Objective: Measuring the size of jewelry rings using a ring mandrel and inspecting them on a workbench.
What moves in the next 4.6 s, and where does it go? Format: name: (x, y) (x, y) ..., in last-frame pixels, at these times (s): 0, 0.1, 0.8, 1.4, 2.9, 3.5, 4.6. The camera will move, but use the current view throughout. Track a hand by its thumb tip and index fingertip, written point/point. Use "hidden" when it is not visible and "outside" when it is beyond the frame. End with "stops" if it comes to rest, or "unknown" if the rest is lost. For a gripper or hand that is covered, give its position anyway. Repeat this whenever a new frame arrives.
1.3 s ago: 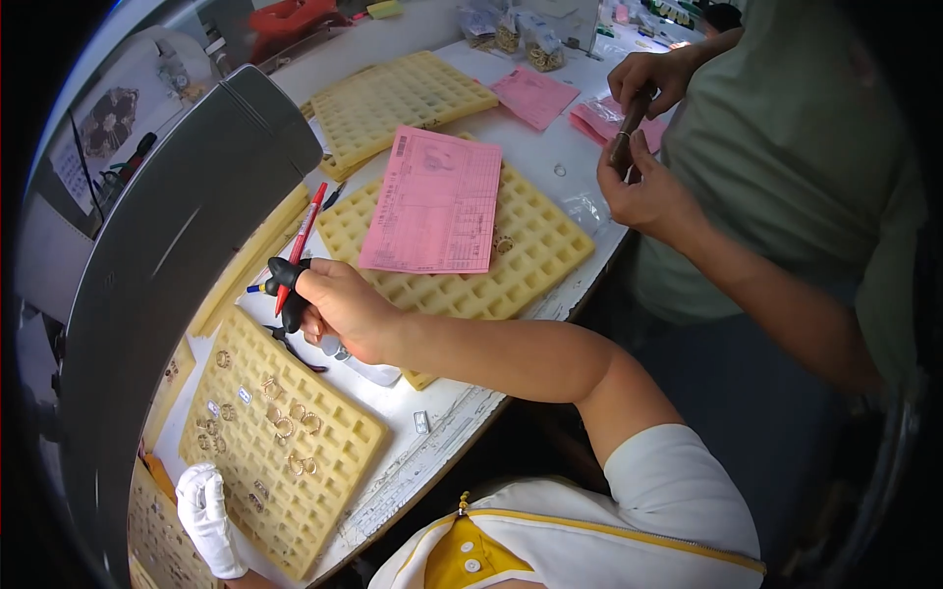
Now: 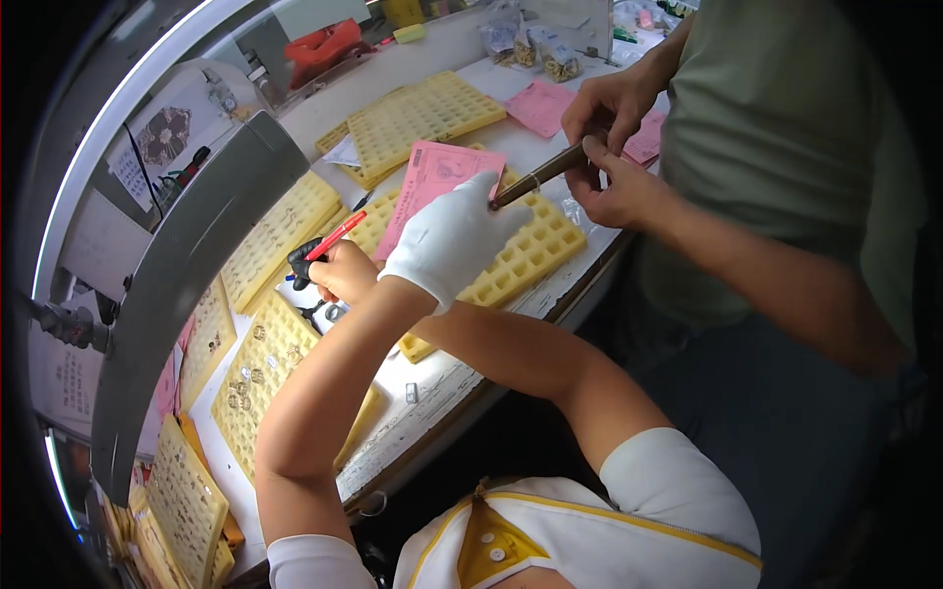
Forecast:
brass ring mandrel: (548, 171) (542, 176) (290, 348) (278, 386) (276, 395) (285, 388) (276, 401)
red pen: (333, 239) (331, 239) (342, 229) (339, 339) (341, 351) (330, 334) (338, 367)
gold ring: (535, 181) (523, 190) (244, 388) (259, 401) (254, 408) (259, 398) (243, 418)
left hand: (520, 214)/(491, 193) (509, 214)/(482, 201) (257, 397)/(262, 381) (253, 421)/(245, 400) (263, 430)/(243, 391) (270, 429)/(244, 386) (260, 428)/(253, 404)
right hand: (303, 265)/(311, 278) (300, 270)/(310, 282) (326, 251)/(316, 262) (336, 377)/(303, 346) (329, 387)/(312, 363) (317, 359)/(317, 374) (335, 395)/(297, 367)

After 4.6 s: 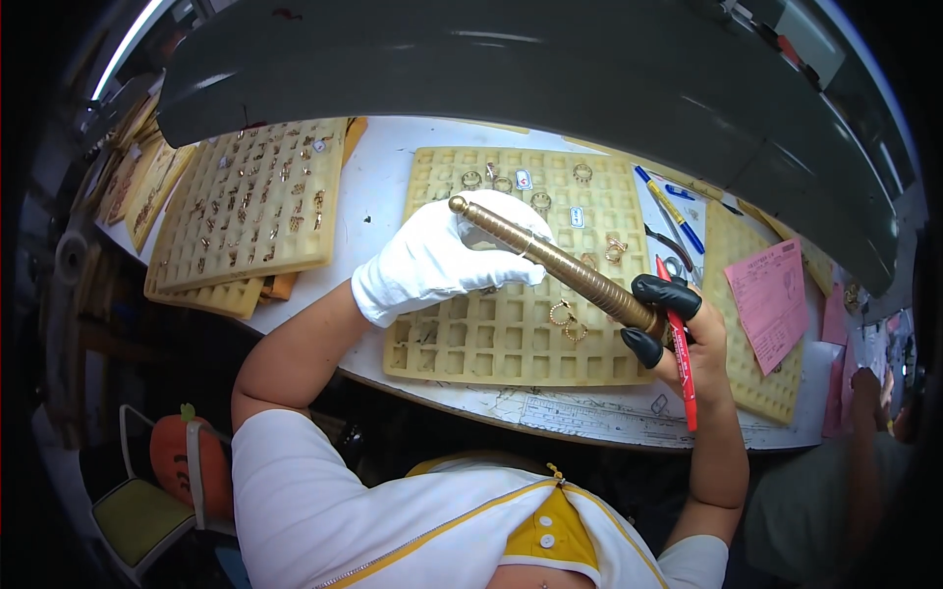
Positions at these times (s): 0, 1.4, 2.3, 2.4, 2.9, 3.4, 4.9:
brass ring mandrel: (567, 269) (568, 266) (682, 260) (731, 284) (812, 365) (816, 372) (813, 353)
red pen: (678, 343) (681, 342) (735, 352) (757, 381) (784, 433) (791, 429) (805, 399)
left hand: (537, 280)/(542, 240) (529, 277)/(536, 232) (501, 231)/(510, 188) (502, 227)/(510, 187) (477, 204)/(485, 179) (473, 197)/(483, 177) (478, 204)/(485, 187)
right hand: (624, 340)/(640, 285) (627, 337)/(642, 283) (707, 332)/(728, 289) (743, 356)/(766, 322) (783, 421)/(795, 426) (788, 419)/(803, 423) (801, 395)/(812, 397)

